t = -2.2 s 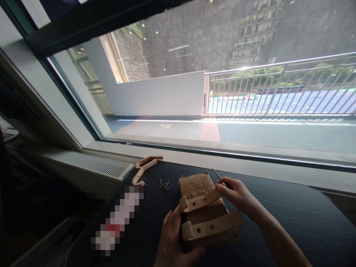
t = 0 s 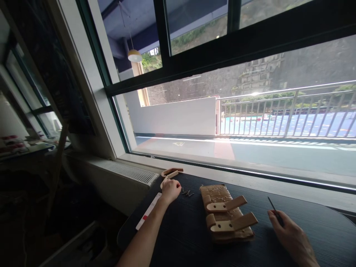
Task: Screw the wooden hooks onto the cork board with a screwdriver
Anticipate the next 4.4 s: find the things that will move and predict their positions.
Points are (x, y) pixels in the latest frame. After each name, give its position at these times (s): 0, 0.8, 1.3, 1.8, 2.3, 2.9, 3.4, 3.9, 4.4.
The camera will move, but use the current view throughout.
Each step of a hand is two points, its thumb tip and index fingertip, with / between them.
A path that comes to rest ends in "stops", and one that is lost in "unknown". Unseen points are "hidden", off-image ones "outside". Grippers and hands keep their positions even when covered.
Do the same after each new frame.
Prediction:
black-handled screwdriver: (276, 212) (279, 214) (280, 213) (281, 213) (281, 214) (282, 215) (282, 214) (283, 212) (245, 195)
left hand: (180, 186)/(181, 188) (193, 183)/(191, 185) (226, 199)/(228, 202) (231, 202)/(229, 207) (236, 206)/(232, 209) (238, 209)/(236, 210) (238, 203)/(232, 198) (208, 202)/(205, 192) (208, 208)/(208, 201)
right hand: (269, 213)/(269, 214) (272, 211)/(270, 213) (273, 211)/(271, 213) (275, 211)/(271, 213) (276, 211)/(272, 214) (276, 212)/(272, 214) (277, 213)/(273, 214) (275, 206)/(270, 210) (238, 196)/(238, 202)

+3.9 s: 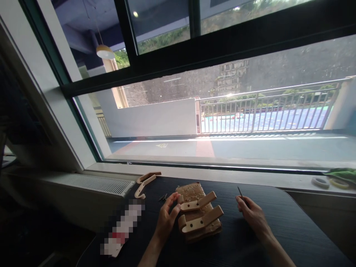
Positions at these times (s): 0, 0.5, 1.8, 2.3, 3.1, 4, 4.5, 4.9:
cork board with attached hook: (198, 212) (197, 211) (196, 251) (194, 251) (196, 255) stops
wooden hook: (196, 205) (196, 207) (197, 248) (197, 251) (198, 250) (206, 247) stops
black-handled screwdriver: (243, 200) (213, 190) (220, 226) (219, 232) stops
left hand: (179, 204)/(178, 193) (180, 210)/(181, 203) (168, 252)/(174, 234) (168, 252)/(174, 237) (169, 249)/(174, 234) (198, 238)/(200, 240) (197, 242)/(198, 245) (196, 244)/(199, 249)
right hand: (236, 196)/(234, 200) (207, 192)/(208, 198) (214, 226)/(213, 226) (211, 234)/(210, 234) stops

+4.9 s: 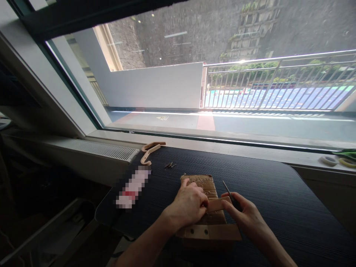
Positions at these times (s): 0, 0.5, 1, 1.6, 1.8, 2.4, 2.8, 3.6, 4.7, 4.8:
black-handled screwdriver: (232, 198) (242, 211) (223, 206) hidden hidden hidden hidden hidden (207, 198) (207, 198)
right hand: (222, 200)/(220, 199) (241, 213)/(231, 210) (227, 207)/(228, 217) (210, 204)/(207, 204) (209, 204)/(204, 201) (209, 201)/(207, 205) (209, 203)/(209, 208) (205, 198)/(205, 200) (210, 199)/(206, 200) (213, 200)/(203, 201)

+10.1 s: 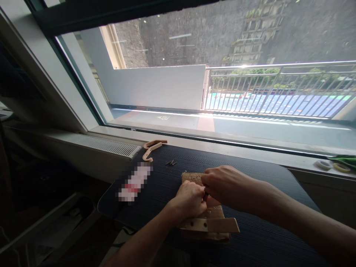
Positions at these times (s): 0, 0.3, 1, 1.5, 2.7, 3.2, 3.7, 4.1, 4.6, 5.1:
right hand: (211, 188)/(212, 195) (215, 193)/(209, 195) (211, 194)/(211, 200) (210, 193)/(210, 200) (210, 191)/(209, 197) (214, 191)/(210, 197) (214, 194)/(212, 202) (215, 195)/(215, 204) (214, 195)/(210, 202) (215, 196)/(211, 200)

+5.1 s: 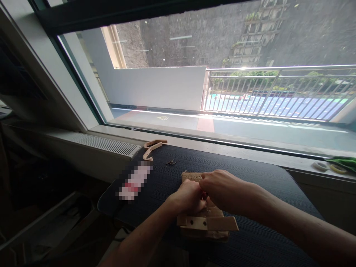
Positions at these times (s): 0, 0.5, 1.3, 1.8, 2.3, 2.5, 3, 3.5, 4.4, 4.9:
right hand: (215, 194)/(210, 199) (212, 195)/(212, 200) (214, 197)/(210, 198) (214, 196)/(212, 199) (214, 191)/(211, 195) (213, 192)/(208, 197) (213, 190)/(204, 190) (207, 186)/(200, 187) (209, 190)/(213, 197) (212, 189)/(211, 194)

